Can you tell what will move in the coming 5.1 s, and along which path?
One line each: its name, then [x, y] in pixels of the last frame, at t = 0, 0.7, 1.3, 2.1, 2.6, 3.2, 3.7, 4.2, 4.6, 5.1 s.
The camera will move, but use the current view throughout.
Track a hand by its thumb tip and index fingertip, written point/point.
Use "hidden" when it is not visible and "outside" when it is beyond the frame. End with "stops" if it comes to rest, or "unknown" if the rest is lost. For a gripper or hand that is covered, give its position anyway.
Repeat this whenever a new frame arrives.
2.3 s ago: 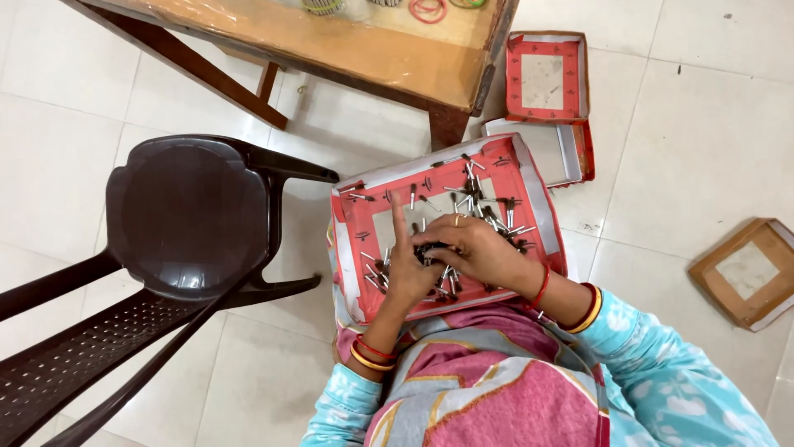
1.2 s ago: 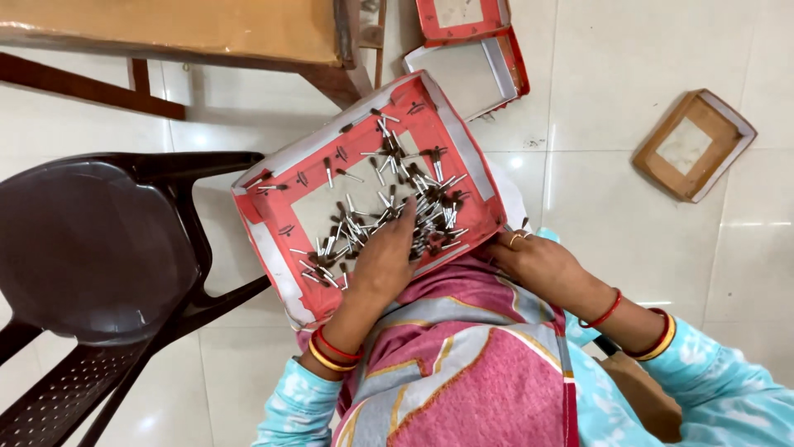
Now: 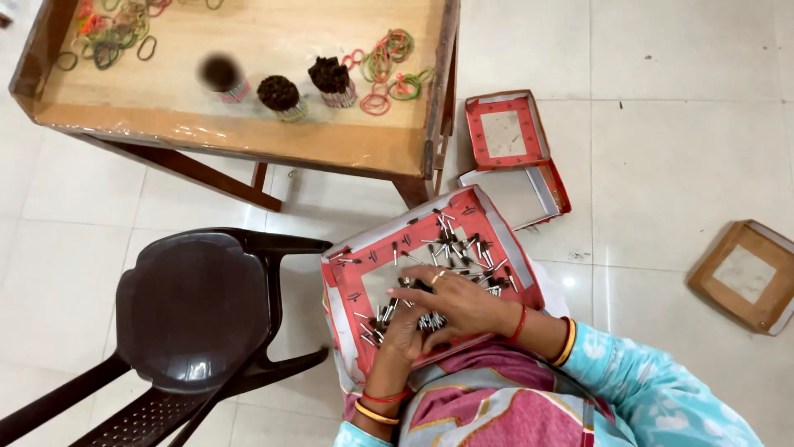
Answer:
bundle of brush tips: [424, 308] [417, 310] [408, 310] [410, 308] [410, 305] [416, 310] [409, 302] [416, 319] [408, 307] [409, 307]
left hand: [426, 300]/[426, 280] [434, 316]/[400, 263] [419, 303]/[410, 268] [433, 315]/[394, 256] [428, 306]/[402, 261] [437, 315]/[415, 267] [429, 308]/[409, 267] [427, 308]/[419, 275] [433, 312]/[391, 257] [415, 298]/[411, 277]
right hand: [427, 344]/[397, 295] [412, 322]/[397, 308] [426, 296]/[409, 290] [424, 313]/[406, 300] [426, 307]/[407, 291] [416, 338]/[388, 298] [413, 310]/[400, 304] [416, 345]/[377, 303] [412, 318]/[400, 310] [426, 301]/[416, 291]

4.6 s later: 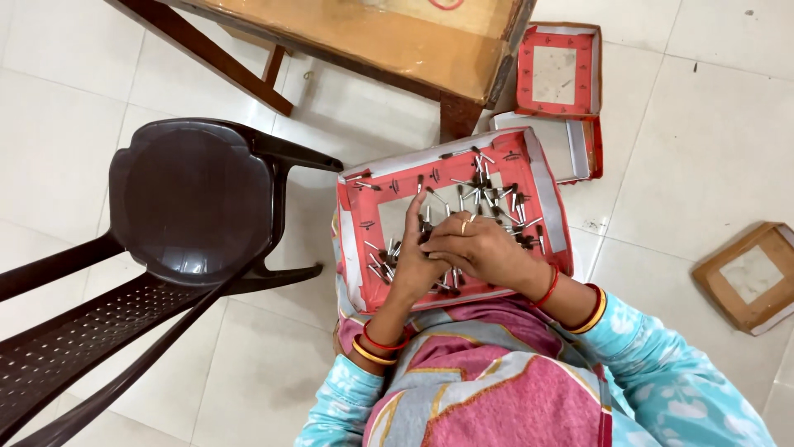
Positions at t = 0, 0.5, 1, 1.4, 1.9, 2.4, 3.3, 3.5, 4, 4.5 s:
bundle of brush tips: [433, 246] [433, 246] [439, 257] [427, 244] [435, 246] [438, 256] [423, 251] [438, 252] [437, 257] [436, 265]
left hand: [458, 255]/[422, 190] [439, 238]/[436, 216] [453, 260]/[449, 213] [451, 258]/[426, 195] [436, 229]/[438, 215] [445, 235]/[443, 216] [431, 263]/[420, 226] [432, 253]/[433, 245] [448, 244]/[451, 230] [446, 254]/[446, 224]
right hand: [437, 258]/[426, 247] [454, 243]/[447, 230] [438, 292]/[411, 242] [442, 250]/[431, 237] [450, 240]/[441, 229] [428, 284]/[407, 238] [442, 316]/[441, 304] [445, 302]/[446, 294] [433, 286]/[416, 221] [434, 288]/[404, 236]

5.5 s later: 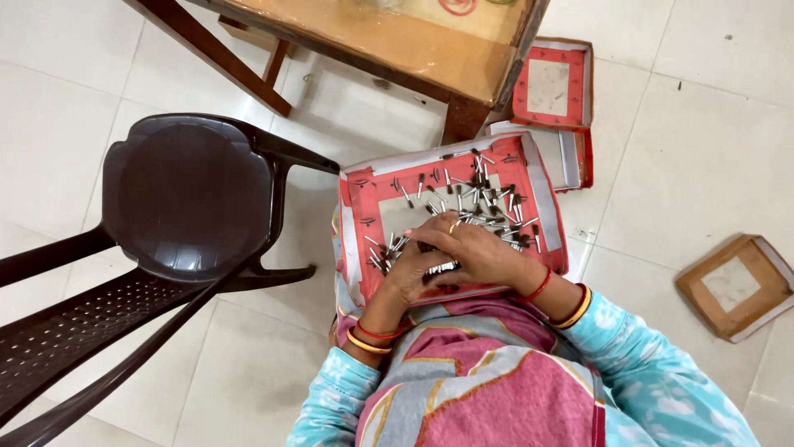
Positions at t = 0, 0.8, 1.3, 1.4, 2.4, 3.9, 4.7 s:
bundle of brush tips: [438, 261] [439, 258] [431, 239] [431, 245] [440, 252] [440, 244] [438, 259]
left hand: [453, 253]/[451, 217] [452, 254]/[451, 219] [448, 242]/[444, 219] [437, 232]/[440, 218] [455, 264]/[405, 189] [457, 257]/[441, 201] [447, 249]/[449, 214]
right hand: [434, 284]/[410, 228] [435, 279]/[411, 230] [460, 230]/[447, 220] [445, 257]/[434, 238] [436, 257]/[426, 244] [440, 263]/[430, 222] [438, 280]/[401, 229]

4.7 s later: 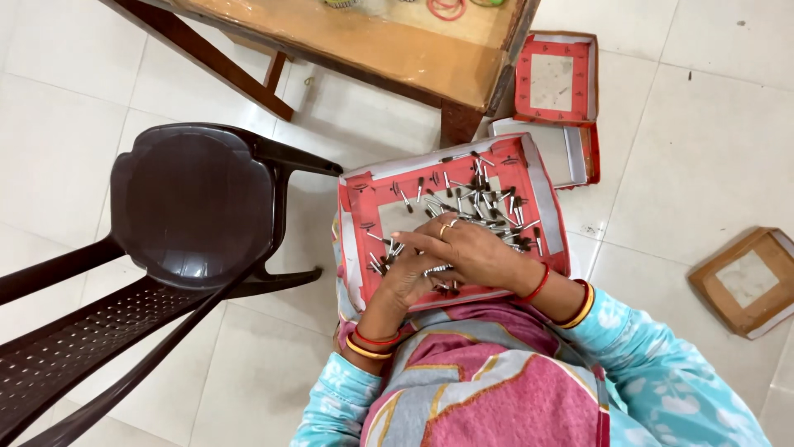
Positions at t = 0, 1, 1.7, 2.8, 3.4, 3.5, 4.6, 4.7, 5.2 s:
bundle of brush tips: [435, 263] [427, 244] [425, 255] [417, 253] [430, 268] [428, 262] [429, 265] [427, 260] [419, 252]
left hand: [444, 254]/[447, 218] [441, 242]/[428, 212] [430, 261]/[428, 236] [410, 250]/[410, 242] [439, 265]/[443, 226] [439, 263]/[443, 224] [441, 258]/[442, 220] [440, 257]/[440, 218] [431, 248]/[432, 214]
right hand: [436, 284]/[397, 235] [431, 252]/[423, 230] [422, 299]/[408, 264] [432, 293]/[421, 268] [423, 291]/[399, 251] [424, 288]/[407, 249] [429, 290]/[394, 234] [427, 289]/[392, 231] [428, 276]/[394, 211]

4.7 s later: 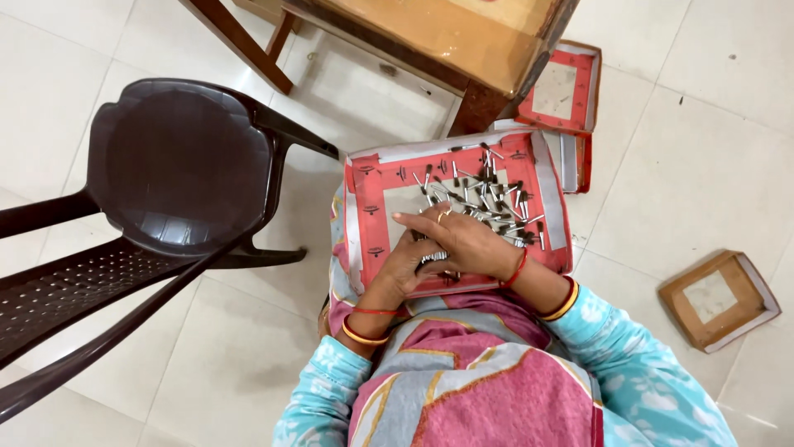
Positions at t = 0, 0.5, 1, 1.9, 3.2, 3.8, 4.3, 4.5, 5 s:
bundle of brush tips: [431, 248] [423, 239] [421, 239] [432, 241] [442, 235] [456, 228] [475, 225] [471, 232] [499, 222]
red rubber band: outside outside outside outside outside outside outside outside [477, 56]
left hand: [444, 247]/[446, 209] [436, 237]/[438, 203] [414, 218]/[425, 206] [451, 249]/[442, 201] [447, 242]/[421, 191] [435, 226]/[441, 203] [443, 103]/[440, 93] [473, 3]/outside [465, 52]/[466, 30]
right hand: [428, 277]/[401, 214] [430, 264]/[406, 195] [422, 258]/[418, 249] [434, 270]/[420, 218] [422, 261]/[422, 220] [435, 219]/[440, 213] [459, 208]/[456, 213] [458, 213]/[455, 219] [491, 186]/[483, 196]

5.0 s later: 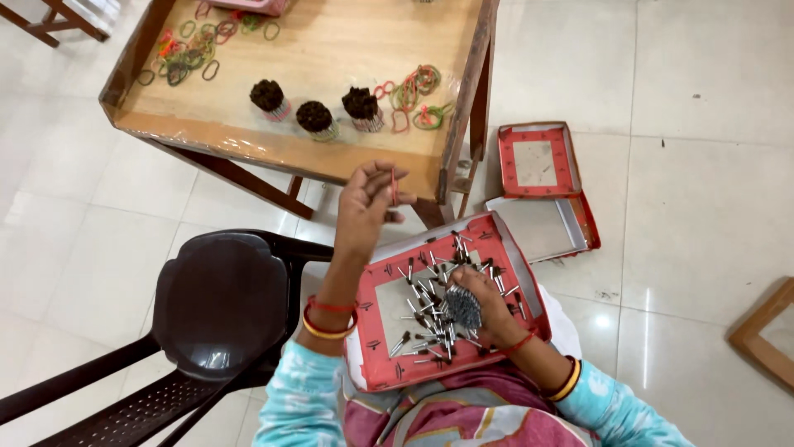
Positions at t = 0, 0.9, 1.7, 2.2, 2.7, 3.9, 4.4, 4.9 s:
bundle of brush tips: [464, 307] [429, 299] [380, 151] stops
red rubber band: [395, 187] hidden [383, 165] stops
bunch of loose brush tips: [440, 304] [440, 304] [440, 304] [440, 304] [440, 304] [445, 331] [446, 323] [420, 316]
left hand: [391, 183]/[389, 166] [449, 306]/[420, 263] [358, 324]/[325, 305] [385, 324]/[349, 299] [381, 300]/[346, 285] [456, 337]/[444, 291] [445, 313]/[445, 299] [418, 289]/[435, 282]
right hand: [458, 271]/[454, 282] [418, 258]/[408, 258] [475, 215]/[486, 199] [509, 277]/[503, 240] [502, 281]/[496, 248] [471, 345]/[452, 293] [463, 313]/[462, 296] [437, 307]/[438, 289]

